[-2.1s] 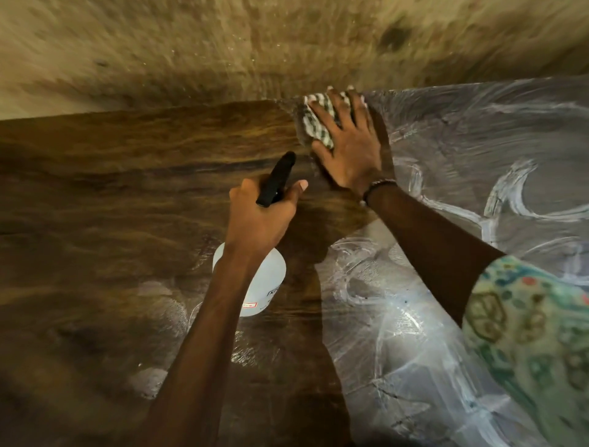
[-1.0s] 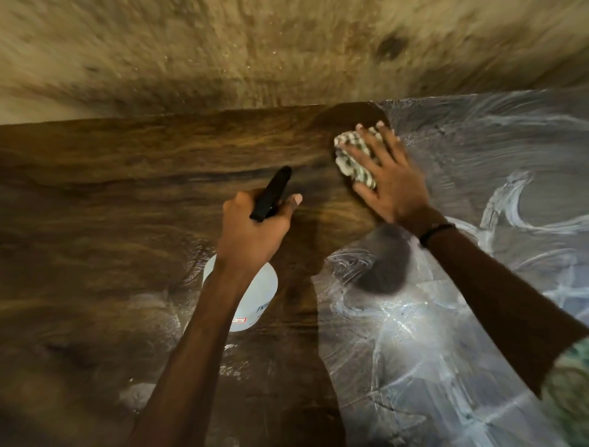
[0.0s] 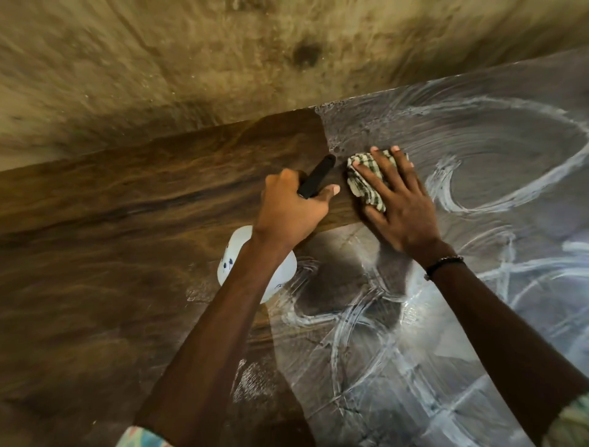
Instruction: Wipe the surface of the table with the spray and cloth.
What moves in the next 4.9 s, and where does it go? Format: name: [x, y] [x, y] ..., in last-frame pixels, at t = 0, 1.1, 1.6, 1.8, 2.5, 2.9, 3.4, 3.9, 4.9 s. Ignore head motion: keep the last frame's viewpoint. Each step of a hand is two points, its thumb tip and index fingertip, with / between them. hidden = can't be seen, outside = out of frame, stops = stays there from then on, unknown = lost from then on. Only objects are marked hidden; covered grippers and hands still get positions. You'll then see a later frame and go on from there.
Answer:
white spray bottle with black nozzle: [276, 260] [266, 286] [257, 314] [269, 336] [287, 369] [301, 389] [297, 425] [291, 436] [264, 443]
checkered cloth: [375, 178] [319, 121] [374, 114] [331, 150] [384, 169] [359, 196] [389, 203] [396, 233] [285, 307]
left hand: [336, 181]/[312, 195] [318, 196]/[297, 216] [308, 226]/[293, 243] [319, 249]/[300, 266] [358, 294]/[346, 314] [340, 300]/[323, 308] [332, 331]/[317, 351] [324, 340]/[311, 352] [289, 345]/[278, 361]
right hand: [363, 201]/[361, 161] [306, 144]/[307, 105] [355, 133]/[368, 94] [324, 178]/[315, 139] [378, 193]/[370, 156] [353, 222]/[342, 183] [378, 226]/[378, 184] [385, 254]/[385, 211] [295, 335]/[271, 307]

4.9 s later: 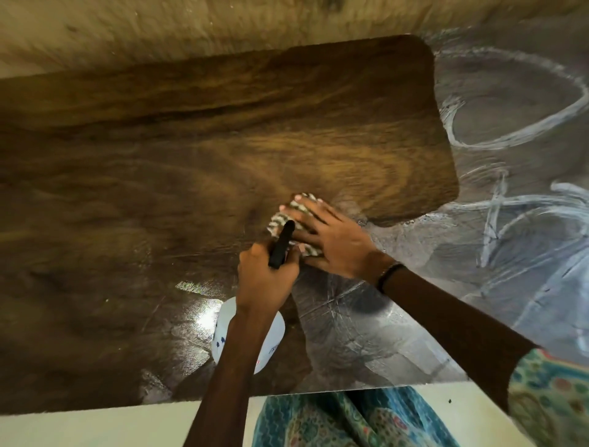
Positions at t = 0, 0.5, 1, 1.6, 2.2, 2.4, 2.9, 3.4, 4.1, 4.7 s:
white spray bottle with black nozzle: [268, 323] [264, 340] [272, 376] [303, 420] [285, 421] [286, 430] outside outside outside outside
checkered cloth: [296, 224] [278, 193] [334, 172] [351, 209] [295, 230] [283, 294] [301, 262] [340, 244] [368, 282] [314, 370]
left hand: [300, 241]/[288, 257] [293, 257]/[280, 273] [301, 290]/[291, 304] [333, 328]/[316, 331] [314, 336]/[302, 345] [315, 345]/[306, 346] [326, 362]/[313, 374] [342, 386]/[330, 402] [350, 411]/[338, 438] [329, 419]/[322, 439]
right hand: [302, 252]/[283, 222] [275, 219]/[264, 186] [319, 192]/[322, 157] [348, 231]/[335, 196] [293, 255]/[281, 222] [291, 321]/[267, 295] [299, 290]/[286, 251] [330, 268]/[324, 228] [367, 303]/[353, 268] [320, 398]/[299, 372]

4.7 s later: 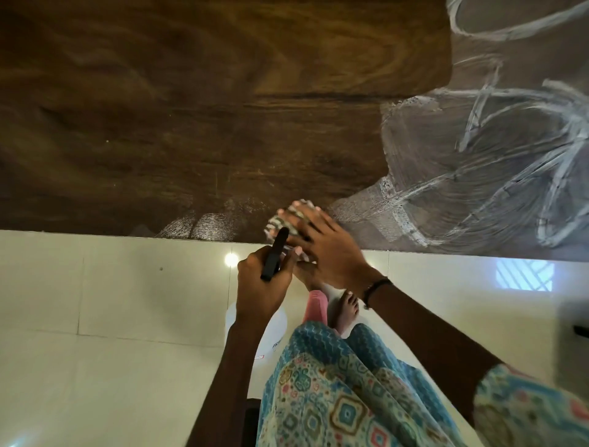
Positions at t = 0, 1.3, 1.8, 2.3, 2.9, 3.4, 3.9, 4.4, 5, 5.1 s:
white spray bottle with black nozzle: [271, 320] [317, 313] [341, 282] [356, 286] [378, 265] [385, 241] [373, 220] [367, 206] [393, 179] [406, 171]
checkered cloth: [291, 227] [387, 248] [468, 244] [406, 211] [432, 212] [483, 183] [476, 150] [476, 171] [463, 153] [488, 129]
left hand: [297, 249]/[288, 263] [365, 250]/[350, 261] [430, 252]/[409, 259] [415, 230]/[394, 239] [436, 204]/[411, 216] [450, 179]/[421, 192] [433, 160]/[409, 174] [424, 146]/[403, 164] [443, 118]/[425, 135] [457, 109]/[438, 128]
right hand: [293, 252]/[277, 227] [381, 269]/[376, 233] [453, 261]/[460, 226] [393, 232]/[396, 200] [413, 234]/[418, 195] [459, 197]/[476, 165] [452, 163]/[470, 130] [454, 189]/[469, 152] [451, 179]/[450, 138] [472, 150]/[478, 111]

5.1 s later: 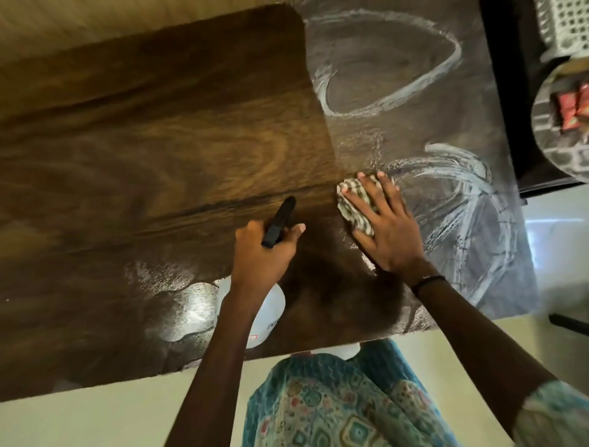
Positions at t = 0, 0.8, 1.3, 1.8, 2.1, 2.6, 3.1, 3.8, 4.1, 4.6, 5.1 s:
white spray bottle with black nozzle: [266, 296] [338, 223] [329, 201] [316, 190] [317, 175] [321, 143] [312, 108] [293, 105] [294, 116] [358, 114] [416, 111]
checkered cloth: [363, 203] [395, 164] [396, 97] [412, 106] [331, 97] [409, 60] [381, 18] [329, 0] [322, 88] [377, 68] [462, 92]
left hand: [304, 220]/[295, 236] [377, 143]/[363, 157] [368, 122]/[353, 129] [353, 112]/[341, 129] [352, 96]/[338, 111] [355, 55]/[332, 62] [342, 28]/[322, 29] [318, 28]/[303, 29] [322, 40]/[312, 51] [398, 40]/[383, 46] [470, 43]/[459, 48]
right hand: [354, 224]/[350, 187] [386, 187]/[383, 149] [379, 116]/[385, 80] [399, 130]/[398, 93] [326, 125]/[318, 94] [395, 82]/[398, 44] [367, 35]/[372, 1] [313, 23]/outside [315, 108]/[303, 75] [368, 92]/[365, 62] [435, 112]/[451, 75]

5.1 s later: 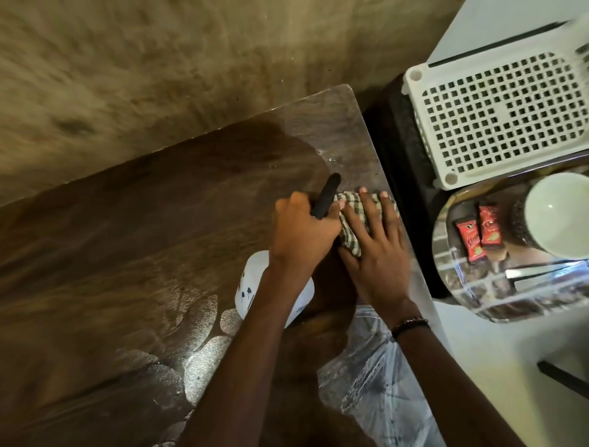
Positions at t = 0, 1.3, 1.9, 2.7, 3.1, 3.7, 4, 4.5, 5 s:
white spray bottle with black nozzle: [293, 286] [249, 293] [263, 355] [280, 406] [269, 431] outside outside outside outside
checkered cloth: [362, 219] [303, 114] [349, 195] [339, 277] [373, 243] [362, 287] [399, 314] [395, 308] [406, 422]
left hand: [343, 199]/[328, 213] [292, 202]/[279, 213] [352, 301]/[333, 309] [370, 345]/[348, 342] [356, 365]/[331, 374] [350, 424]/[328, 440] outside outside outside
right hand: [339, 241]/[348, 202] [289, 137]/[291, 99] [350, 218]/[333, 184] [342, 307]/[326, 269] [353, 265]/[362, 221] [348, 311]/[349, 265] [393, 336]/[387, 295] [392, 334]/[379, 289] outside/[389, 411]

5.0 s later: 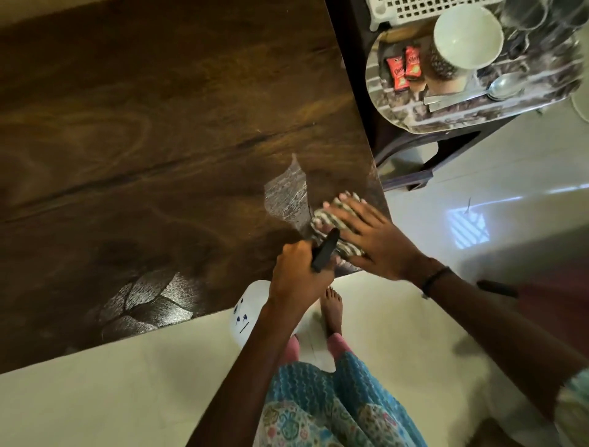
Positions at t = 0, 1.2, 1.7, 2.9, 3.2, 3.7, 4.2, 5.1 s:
white spray bottle with black nozzle: [261, 299] [259, 360] [246, 358] [251, 293] [245, 287] [202, 304] [213, 263] [126, 133]
checkered cloth: [338, 226] [356, 236] [313, 264] [338, 181] [266, 188] [270, 179] [358, 186] [231, 1]
left hand: [335, 255]/[323, 257] [321, 294]/[310, 299] [305, 291]/[293, 289] [291, 213]/[277, 228] [275, 212]/[262, 234] [240, 223]/[225, 246] [248, 186]/[237, 208] [153, 53]/[135, 63]
right hand: [340, 249]/[325, 220] [344, 253]/[347, 218] [304, 289]/[298, 255] [325, 200]/[328, 164] [266, 218]/[256, 185] [259, 203]/[257, 166] [344, 204]/[352, 167] [211, 21]/outside

